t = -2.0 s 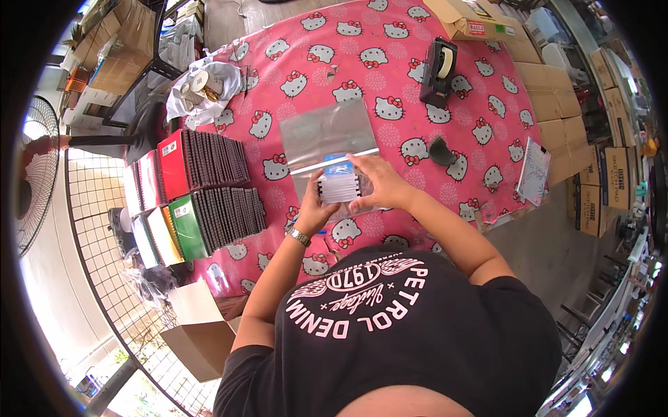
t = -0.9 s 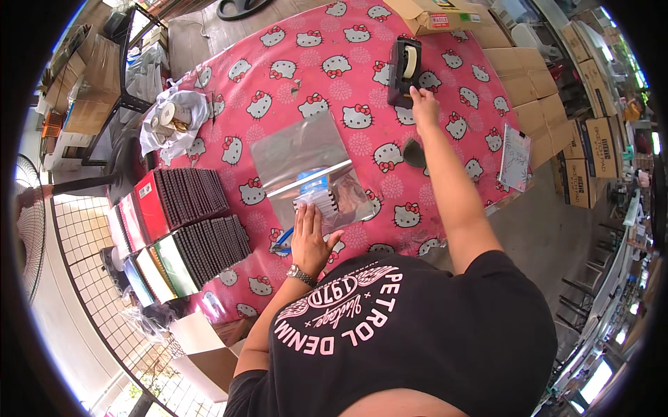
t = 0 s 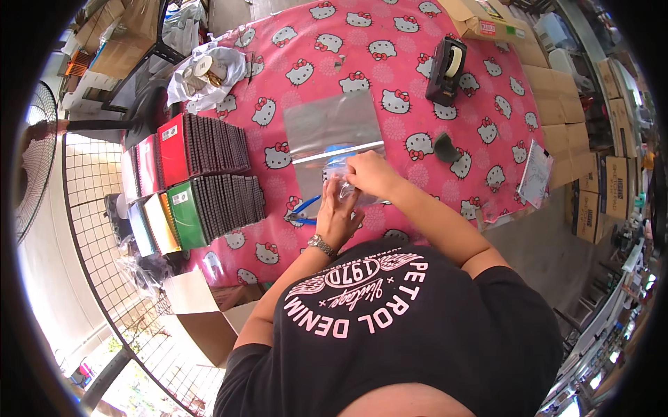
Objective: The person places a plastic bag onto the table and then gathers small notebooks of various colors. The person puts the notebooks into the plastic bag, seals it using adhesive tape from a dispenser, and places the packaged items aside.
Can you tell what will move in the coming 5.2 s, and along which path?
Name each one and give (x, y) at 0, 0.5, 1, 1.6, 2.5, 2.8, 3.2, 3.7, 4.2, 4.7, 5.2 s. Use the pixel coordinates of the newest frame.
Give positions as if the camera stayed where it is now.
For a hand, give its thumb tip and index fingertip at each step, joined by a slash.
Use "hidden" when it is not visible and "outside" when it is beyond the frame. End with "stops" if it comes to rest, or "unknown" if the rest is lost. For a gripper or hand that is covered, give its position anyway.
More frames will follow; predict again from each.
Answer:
plastic-wrapped notebook bundle: (339, 174) (338, 174) (342, 169) (343, 170) (350, 170) (479, 120) (516, 102) (509, 105) stops
bundle of colorful spiral notebooks: hidden hidden hidden hidden hidden hidden hidden hidden (141, 165) (134, 163) (113, 183)
left hand: (358, 212)/(359, 186) (334, 200)/(335, 176) (334, 190)/(329, 185) (338, 187)/(332, 170) (336, 184)/(332, 169) (348, 173)/(345, 159) (327, 186)/(327, 179) (113, 208)/(112, 202) (144, 174)/(131, 172) (146, 168)/(127, 161) (107, 205)/(104, 192)
right hand: (346, 179)/(356, 174) (352, 200)/(347, 183) (357, 149)/(355, 132) (438, 112)/(436, 114) (351, 195)/(351, 163) (491, 115)/(495, 122) (501, 103)/(520, 101) (283, 107)/(277, 90) (150, 147)/(156, 132) (134, 131)/(142, 105) (179, 123)/(199, 96)

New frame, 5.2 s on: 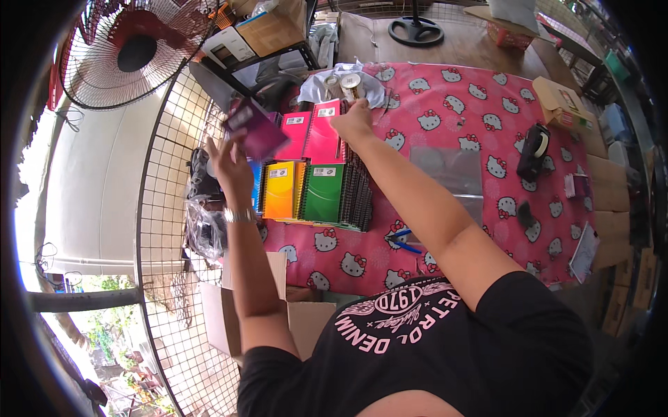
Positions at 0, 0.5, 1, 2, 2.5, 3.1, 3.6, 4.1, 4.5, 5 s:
bundle of colorful spiral notebooks: (255, 129) (297, 238) (303, 266) (281, 278) (356, 266) (444, 224) (439, 223) (442, 214) (432, 192) (439, 194)
clear plastic bag: (451, 179) (451, 179) (451, 179) (451, 179) (451, 179) (451, 179) (451, 179) (451, 179) (451, 179) (436, 200)
left hand: (234, 144)/(240, 131) (286, 252)/(274, 238) (291, 279)/(291, 265) (264, 288)/(273, 269) (329, 277)/(347, 264) (443, 241)/(437, 210) (436, 236)/(434, 211) (440, 231)/(441, 205) (427, 187)/(421, 183) (432, 186)/(428, 183)
right hand: (331, 117)/(353, 105) (298, 221)/(301, 178) (306, 209)/(305, 175) (242, 201)/(251, 175) (369, 264)/(373, 220) (446, 237)/(457, 209) (449, 232)/(462, 195) (442, 230)/(455, 199) (445, 182)/(455, 198) (421, 247)/(425, 240)

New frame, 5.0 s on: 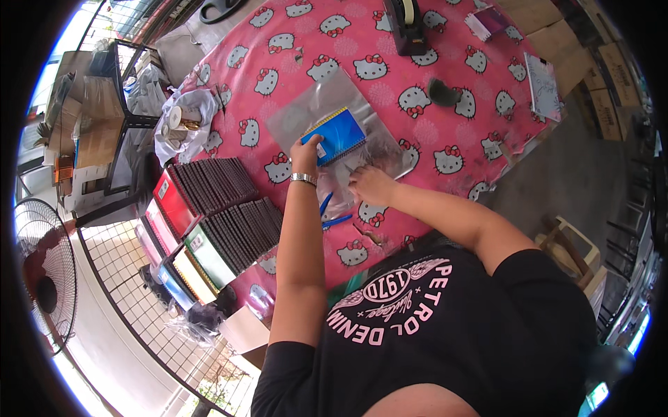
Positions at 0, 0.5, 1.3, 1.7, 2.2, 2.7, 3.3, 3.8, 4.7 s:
bundle of colorful spiral notebooks: (335, 138) (334, 139) (333, 139) (324, 143) (335, 140) (328, 141) (320, 146) (319, 143) (328, 135)
left hand: (320, 136)/(316, 135) (331, 190)/(303, 177) (350, 175)/(339, 154) unknown
right hand: (357, 200)/(355, 190) (344, 175)/(344, 168) (365, 123)/(361, 117) (324, 138)/(323, 130) (311, 104)/(312, 100) (327, 126)/(326, 119) (328, 148)/(316, 137) (326, 143)/(317, 135) (332, 121)/(327, 113)

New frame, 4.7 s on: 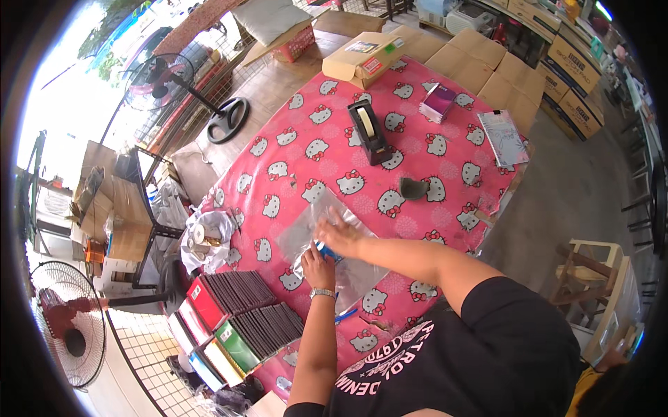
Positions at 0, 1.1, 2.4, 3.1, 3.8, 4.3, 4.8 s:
bundle of colorful spiral notebooks: (326, 248) (335, 245) (329, 251) (319, 258) (343, 275) (340, 269) (337, 267)
clear plastic bag: (333, 250) (339, 247) (334, 254) (324, 256) (344, 276) (341, 271) (337, 268)
left hand: (327, 257)/(311, 242) (325, 254)/(325, 254) (334, 267)/(330, 252) (339, 269)/(327, 250) (338, 299)/(333, 280) (349, 295)/(344, 275) (355, 297)/(353, 271)
right hand: (325, 237)/(320, 230) (337, 290)/(325, 257) (329, 252)/(334, 247) (309, 243)/(323, 236) (363, 293)/(350, 278) (379, 149)/(383, 151) (365, 197)/(364, 197)

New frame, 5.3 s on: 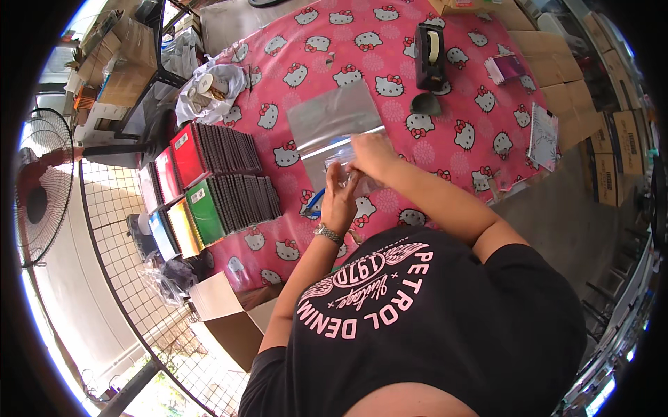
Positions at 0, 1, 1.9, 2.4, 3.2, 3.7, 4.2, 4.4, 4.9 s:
left hand: (345, 194)/(357, 171) (340, 181)/(336, 177) (342, 176)/(335, 161) (331, 198)/(328, 192) (310, 171)/(311, 161) (353, 187)/(343, 172) (374, 202)/(363, 170) (371, 200)/(366, 170) (362, 197)/(364, 171)
right hand: (351, 165)/(359, 151) (372, 125)/(368, 112) (341, 161)/(346, 146) (338, 182)/(321, 159) (368, 153)/(370, 150) (357, 199)/(348, 177) (436, 75)/(434, 78) (428, 94)/(427, 94) (349, 166)/(361, 150)

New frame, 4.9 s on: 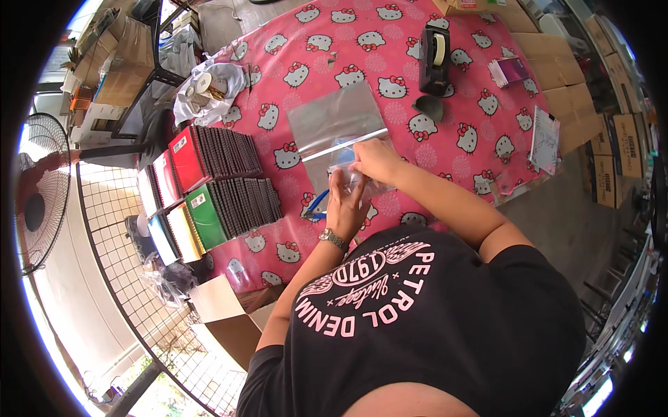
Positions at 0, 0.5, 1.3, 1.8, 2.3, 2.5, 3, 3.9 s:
bundle of colorful spiral notebooks: (348, 169) (350, 175) (352, 165) (349, 167) (350, 170) (348, 167) (470, 59) (510, 65)
clear plastic bag: (348, 171) (351, 178) (354, 165) (350, 168) (350, 170) (348, 168) (476, 57) (509, 64)
left hand: (364, 201)/(366, 176) (338, 173)/(339, 164) (345, 183)/(336, 179) (342, 183)/(336, 166) (346, 184)/(338, 165) (345, 182)/(337, 161) (329, 159)/(322, 141) (232, 202)/(233, 195)
right hand: (350, 170)/(363, 154) (353, 169)/(351, 156) (380, 113)/(378, 102) (432, 93)/(433, 94) (350, 172)/(352, 151) (361, 172)/(358, 153) (473, 62)/(480, 63) (497, 43)/(514, 53)

